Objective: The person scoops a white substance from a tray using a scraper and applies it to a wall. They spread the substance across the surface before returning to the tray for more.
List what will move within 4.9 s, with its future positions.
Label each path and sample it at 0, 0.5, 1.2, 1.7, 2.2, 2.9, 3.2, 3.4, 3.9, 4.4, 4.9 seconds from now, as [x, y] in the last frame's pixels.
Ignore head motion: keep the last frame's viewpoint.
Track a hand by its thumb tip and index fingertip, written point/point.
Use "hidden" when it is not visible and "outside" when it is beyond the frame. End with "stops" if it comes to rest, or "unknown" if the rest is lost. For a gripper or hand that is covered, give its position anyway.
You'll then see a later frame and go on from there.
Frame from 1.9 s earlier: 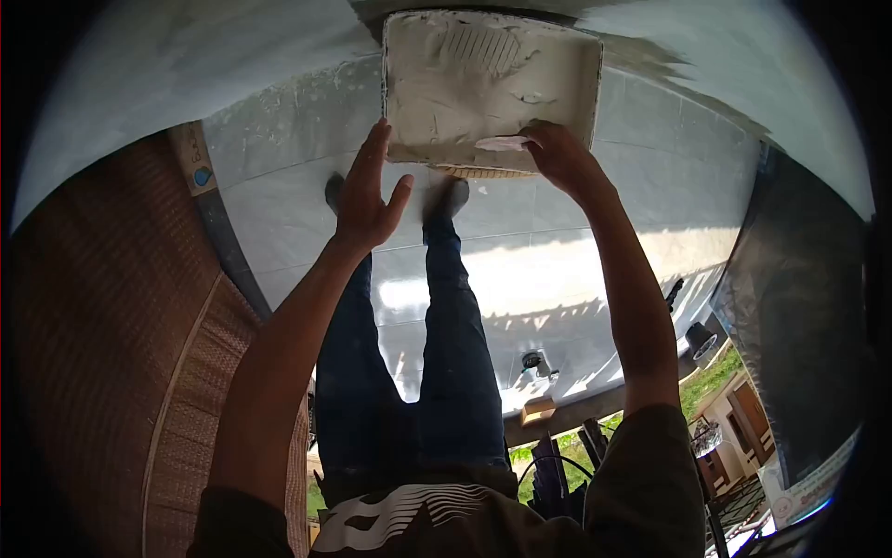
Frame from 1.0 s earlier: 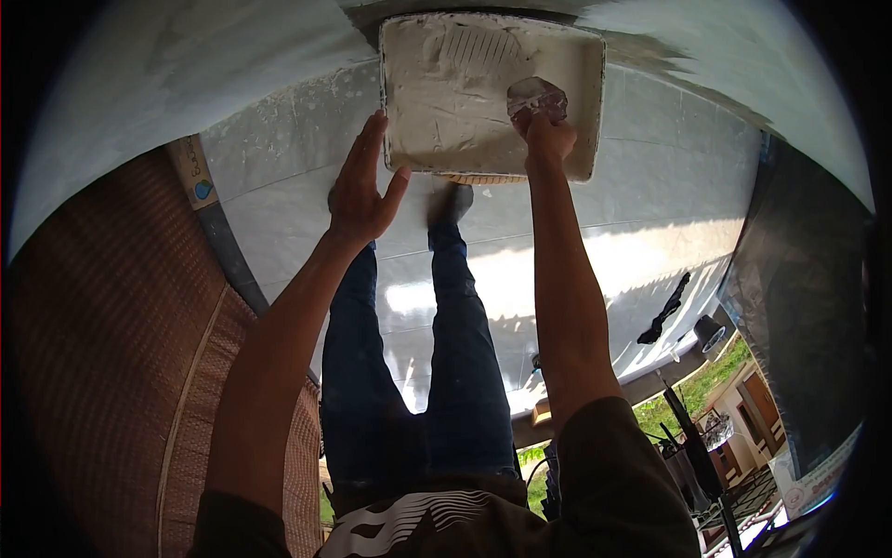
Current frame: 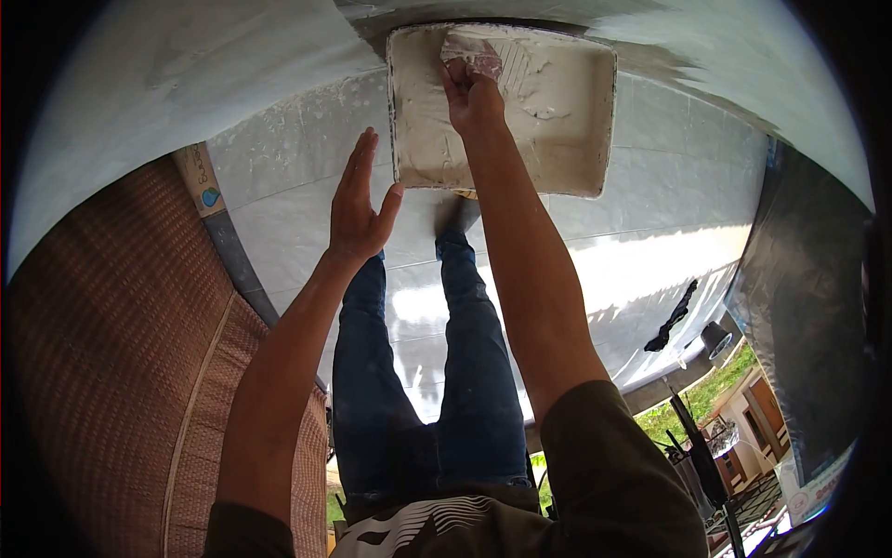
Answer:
red plastic scraper: [471, 59] [467, 68] [767, 289] hidden hidden hidden hidden hidden hidden hidden hidden
right hand: [468, 68]/[462, 63] [478, 94]/[465, 86] [730, 351]/[747, 302] unknown

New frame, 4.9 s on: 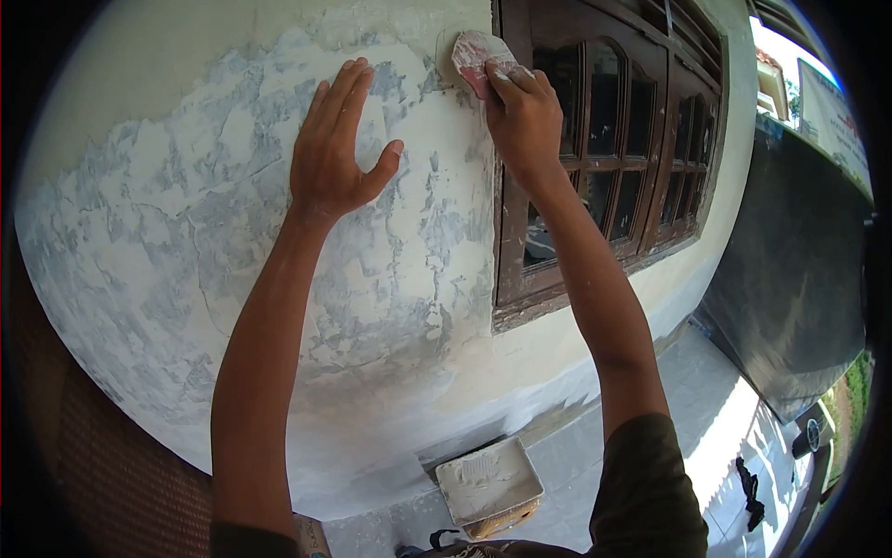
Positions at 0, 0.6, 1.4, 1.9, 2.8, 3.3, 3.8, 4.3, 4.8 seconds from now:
red plastic scraper: [484, 63] [491, 24] [478, 79] [482, 47] [455, 133] [445, 137] [448, 124] [467, 111] [481, 117]
right hand: [489, 95]/[486, 66] [493, 50]/[493, 23] [491, 114]/[481, 88] [492, 75]/[484, 50] [471, 162]/[459, 128] [461, 162]/[449, 133] [467, 153]/[453, 125] [474, 145]/[467, 111] [484, 151]/[478, 121]

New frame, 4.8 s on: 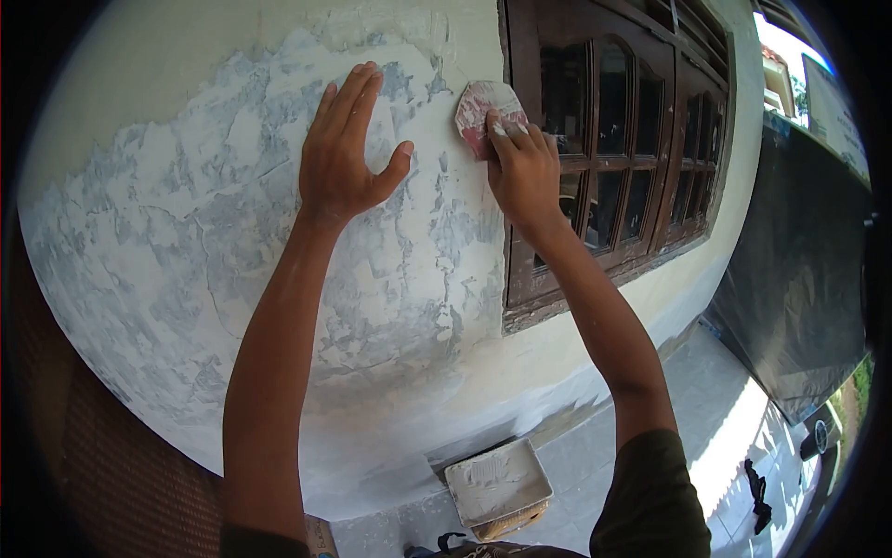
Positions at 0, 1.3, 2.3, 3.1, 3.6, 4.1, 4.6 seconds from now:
red plastic scraper: [489, 117] [526, 96] [483, 96] [475, 82] [489, 62] [477, 35] [463, 80]
right hand: [493, 151]/[487, 120] [535, 124]/[524, 99] [487, 130]/[486, 94] [483, 111]/[476, 78] [496, 91]/[491, 58] [480, 63]/[478, 30] [469, 109]/[465, 73]

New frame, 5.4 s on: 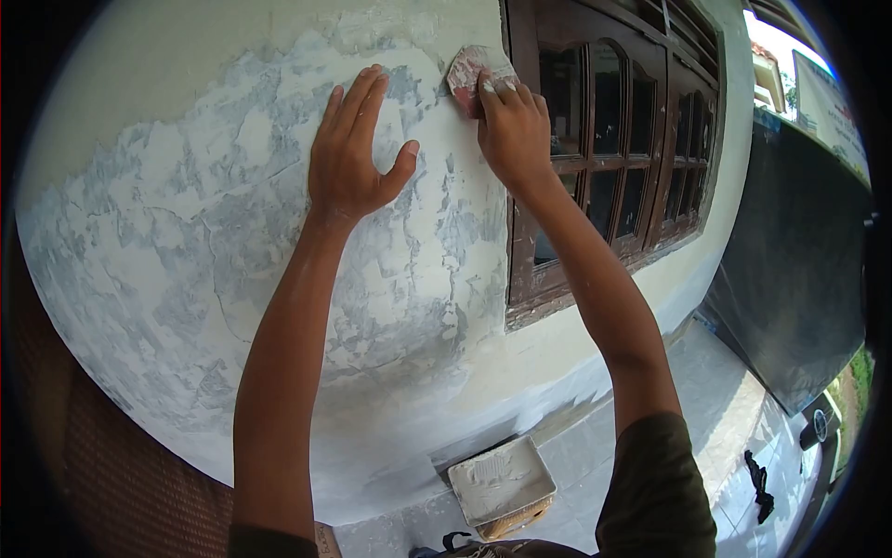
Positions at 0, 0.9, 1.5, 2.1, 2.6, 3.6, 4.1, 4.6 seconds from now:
red plastic scraper: [479, 80] [475, 115] [477, 93] [484, 86] [463, 122] [461, 143] [474, 100] [491, 69]
right hand: [486, 112]/[482, 83] [477, 151]/[477, 110] [481, 126]/[479, 87] [490, 121]/[486, 82] [474, 157]/[464, 113] [476, 178]/[463, 137] [485, 132]/[475, 97] [501, 99]/[494, 61]

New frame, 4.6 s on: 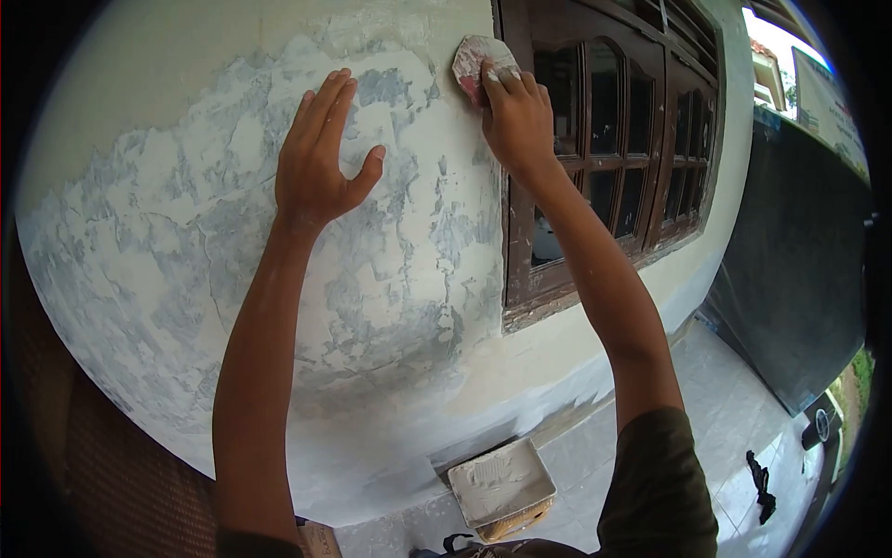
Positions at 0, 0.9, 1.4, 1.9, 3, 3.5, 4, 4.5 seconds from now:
red plastic scraper: [484, 70] [489, 115] [483, 148] [479, 174] [456, 164] [443, 156] [462, 105] [439, 102]
right hand: [494, 100]/[486, 61] [496, 145]/[490, 106] [493, 178]/[484, 139] [488, 198]/[481, 163] [466, 199]/[453, 162] [455, 190]/[443, 157] [472, 139]/[460, 98] [452, 139]/[439, 108]

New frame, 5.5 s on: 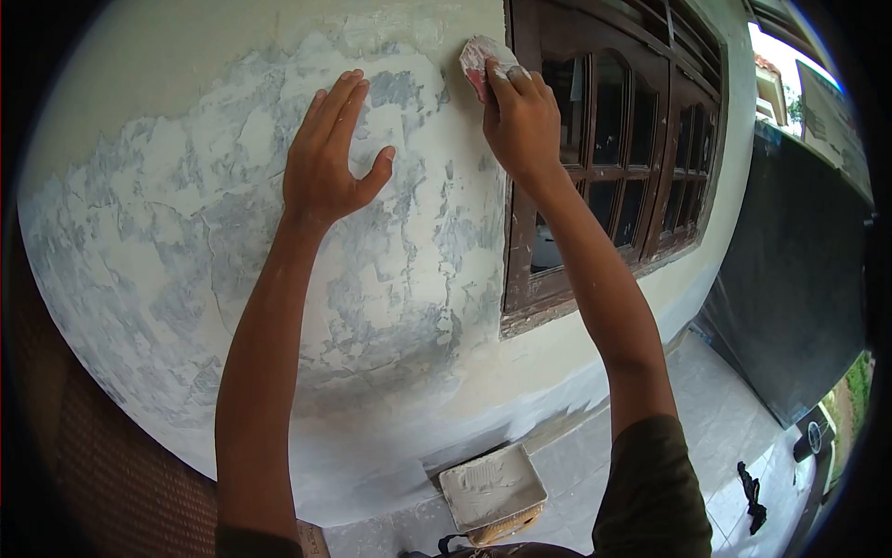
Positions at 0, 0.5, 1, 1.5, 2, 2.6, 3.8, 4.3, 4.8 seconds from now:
red plastic scraper: [489, 68] [490, 80] [497, 80] [492, 108] [484, 148] [506, 99] [494, 56] [470, 61] [457, 120]
right hand: [493, 100]/[490, 66] [491, 118]/[485, 82] [501, 109]/[497, 72] [497, 142]/[490, 101] [494, 179]/[481, 138] [511, 133]/[507, 94] [499, 90]/[496, 56] [481, 92]/[473, 56] [465, 162]/[453, 120]

